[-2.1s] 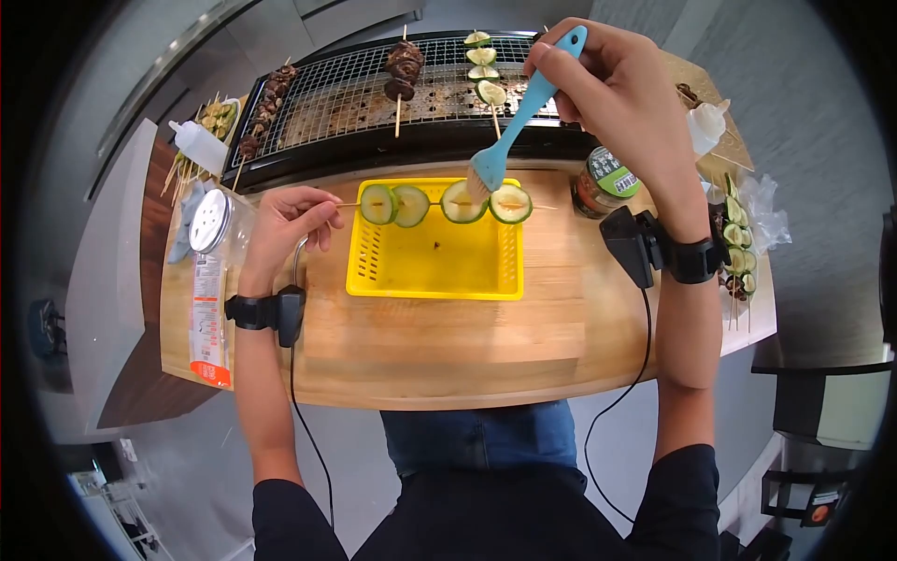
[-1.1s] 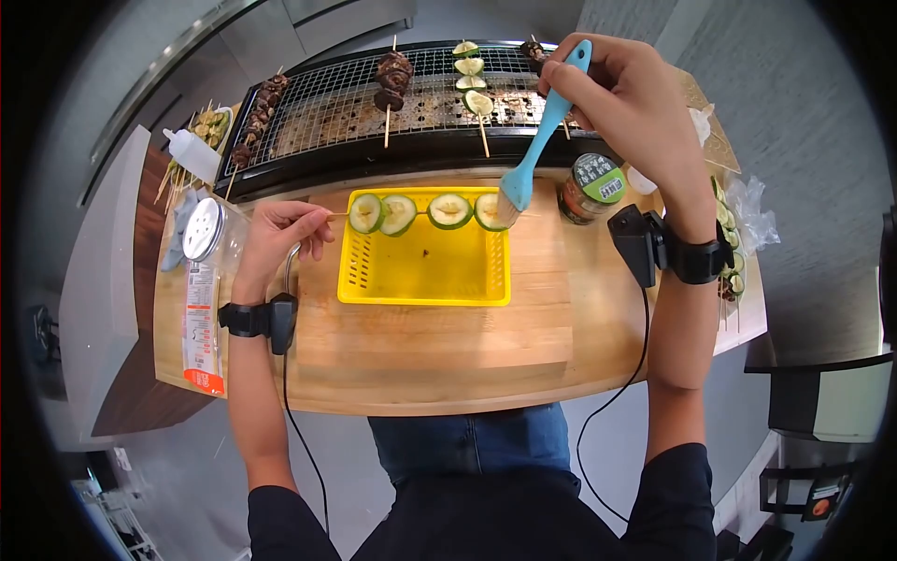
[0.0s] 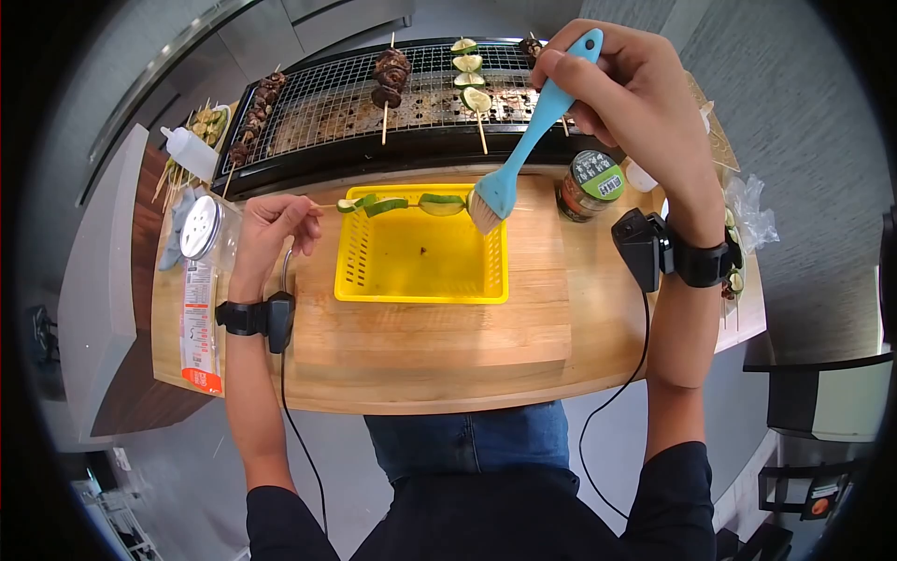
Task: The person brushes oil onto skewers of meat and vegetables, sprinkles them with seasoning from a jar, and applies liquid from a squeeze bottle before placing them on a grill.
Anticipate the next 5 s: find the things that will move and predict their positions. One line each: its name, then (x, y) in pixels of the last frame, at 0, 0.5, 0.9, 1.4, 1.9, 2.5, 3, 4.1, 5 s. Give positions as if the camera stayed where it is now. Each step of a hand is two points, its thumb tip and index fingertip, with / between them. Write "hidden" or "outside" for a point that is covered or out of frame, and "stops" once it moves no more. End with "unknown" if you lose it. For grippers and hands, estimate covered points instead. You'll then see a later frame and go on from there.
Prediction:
light blue basting brush: (533, 135) (531, 125) (527, 140) (510, 132) (501, 137) (478, 156) (464, 202) (491, 241) (501, 251)
clear seasoning shaker jar with metal lid: (210, 230) (210, 230) (210, 230) (210, 230) (210, 230) (210, 230) (210, 230) (218, 234) (346, 113)
right hand: (545, 63)/(540, 85) (543, 61)/(537, 75) (534, 84)/(534, 98) (521, 76)/(522, 85) (514, 78)/(513, 88) (485, 109)/(485, 113) (474, 163)/(480, 159) (530, 207)/(555, 202) (529, 221)/(537, 196)

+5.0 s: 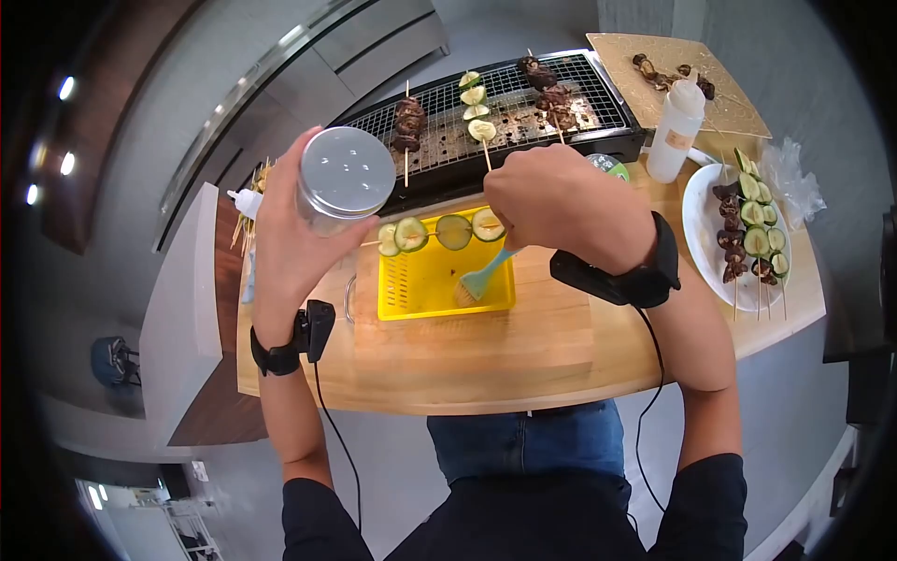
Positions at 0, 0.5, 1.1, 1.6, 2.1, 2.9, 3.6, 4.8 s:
clear seasoning shaker jar with metal lid: (341, 182) (343, 117) (428, 53) (500, 79) (484, 41) (277, 150) (280, 241) (272, 274)
left hand: (365, 216)/(322, 130) (347, 153)/(332, 77) (424, 78)/(421, 17) (499, 114)/(516, 45) (486, 72)/(476, 6) (290, 168)/(278, 125) (290, 270)/(264, 202) (350, 254)/(353, 234)
right hand: (517, 235)/(518, 212) (497, 250)/(505, 223) (489, 244)/(492, 245) (489, 235)/(487, 228) (488, 238)/(485, 230) (495, 235)/(481, 221) (496, 226)/(489, 214) (507, 234)/(510, 212)

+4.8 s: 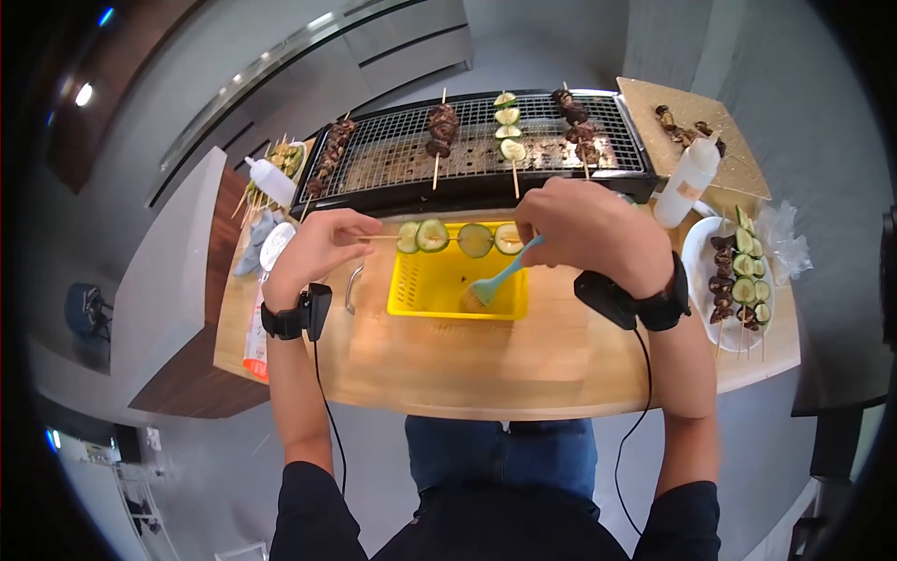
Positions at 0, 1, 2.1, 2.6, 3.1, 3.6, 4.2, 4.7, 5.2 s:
light blue basting brush: (507, 272) (498, 265) (501, 266) (499, 267) (503, 265) (496, 247) (493, 224) (495, 221) (523, 194)
zucchini slice skewer: (454, 238) (392, 140) (378, 147) (379, 139) (384, 146) stops
brown mushroom skewer: (442, 130) (442, 130) (442, 130) (442, 130) (442, 130) (442, 130) (441, 132) (429, 124) (442, 171)
yellow plastic basket: (458, 273) (458, 273) (458, 273) (458, 273) (458, 273) (466, 276) (465, 258) stops
left hand: (370, 244)/(375, 225) (343, 198)/(355, 198) (373, 201)/(372, 215) (368, 190)/(377, 201) (367, 194)/(365, 214) (411, 173)/(399, 196) (437, 173)/(434, 188) (395, 189)/(405, 201) (371, 221)/(384, 235)
right hand: (535, 250)/(542, 231) (521, 248)/(520, 230) (532, 247)/(535, 233) (528, 250)/(531, 235) (524, 242)/(529, 228) (533, 240)/(547, 236) (524, 216)/(522, 206) (527, 212)/(522, 202) (559, 184)/(549, 174)

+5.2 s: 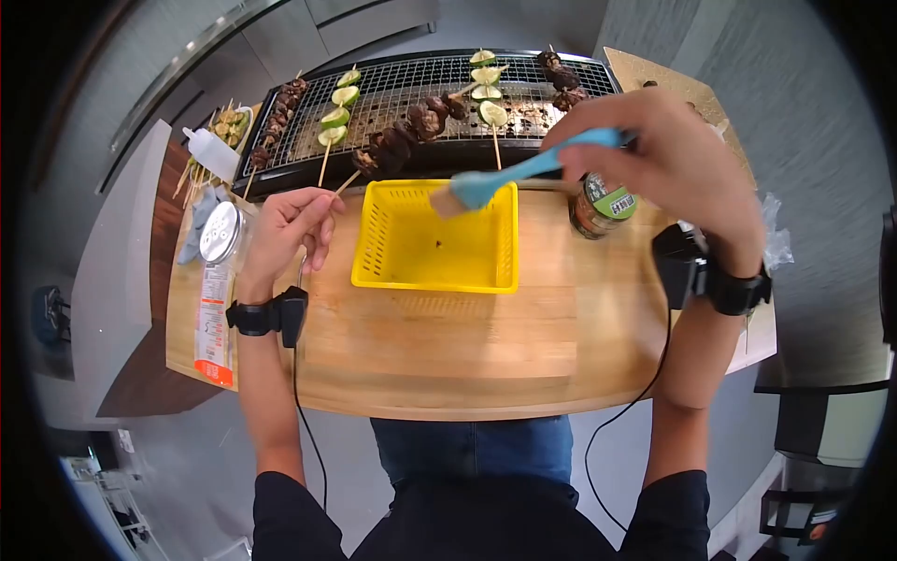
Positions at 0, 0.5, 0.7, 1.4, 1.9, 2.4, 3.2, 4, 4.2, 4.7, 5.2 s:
light blue basting brush: (527, 168) (539, 106) (529, 115) (534, 131) (518, 138) (499, 143) (477, 145) (473, 139) (472, 140) (450, 138) (424, 139)
brown mushroom skewer: (409, 135) (422, 215) (429, 219) (432, 222) (434, 224) (434, 223) (432, 213) (433, 207) (433, 206) (433, 213) (433, 215)
left hand: (324, 197)/(340, 213) (323, 214)/(336, 226) (332, 217)/(343, 228) unknown
right hand: (576, 161)/(561, 147) (563, 77)/(566, 72) (553, 80)/(558, 79) (547, 58)/(547, 89) (538, 63)/(537, 87) (517, 75)/(523, 92) (497, 87)/(504, 102) (491, 88)/(499, 100) (490, 92)/(497, 104) (467, 111)/(469, 111) (460, 111)/(456, 111)

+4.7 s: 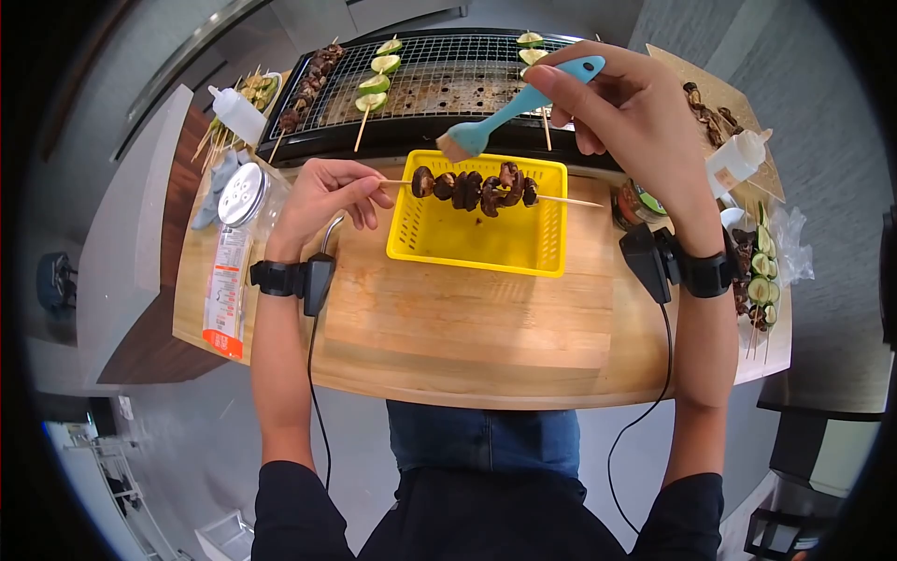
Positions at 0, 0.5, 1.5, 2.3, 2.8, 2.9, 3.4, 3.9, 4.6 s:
light blue basting brush: (516, 107) (488, 104) (533, 149) (561, 164) (592, 155) (580, 159) (598, 155) (619, 151) (613, 150)
brown mushroom skewer: (474, 189) (473, 191) (477, 195) (473, 179) (474, 173) stops
left hand: (373, 180)/(382, 183) (372, 179)/(381, 188) (374, 183)/(379, 197) (371, 177)/(369, 199) (369, 176)/(365, 198) stops
right hand: (540, 80)/(536, 82) (533, 79)/(522, 81) (593, 142)/(573, 135) (639, 152)/(612, 146) (657, 148)/(641, 139) (649, 147)/(633, 139) (663, 146)/(649, 138) (689, 144)/(668, 137) (681, 144)/(659, 138)

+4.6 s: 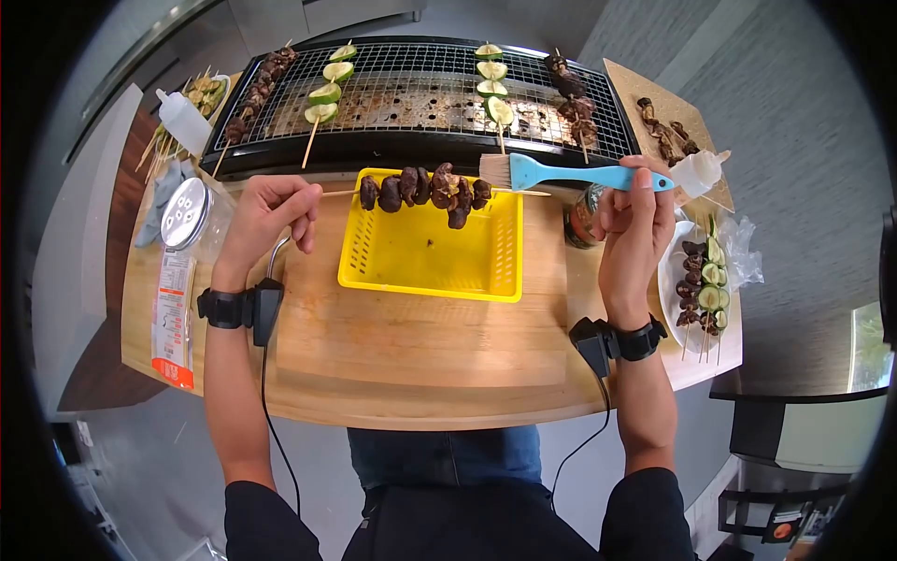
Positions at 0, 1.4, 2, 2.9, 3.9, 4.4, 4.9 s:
light blue basting brush: (575, 174) (547, 171) (539, 202) (523, 200) (494, 205) (490, 187) (473, 215)
brown mushroom skewer: (425, 189) (425, 201) (426, 203) hidden (427, 208) stops
right hand: (645, 171)/(622, 163) (623, 174)/(602, 165) (612, 180)/(591, 178) (597, 182)/(573, 181) (569, 201)/(547, 186) (566, 200)/(547, 177) (549, 214)/(526, 192)

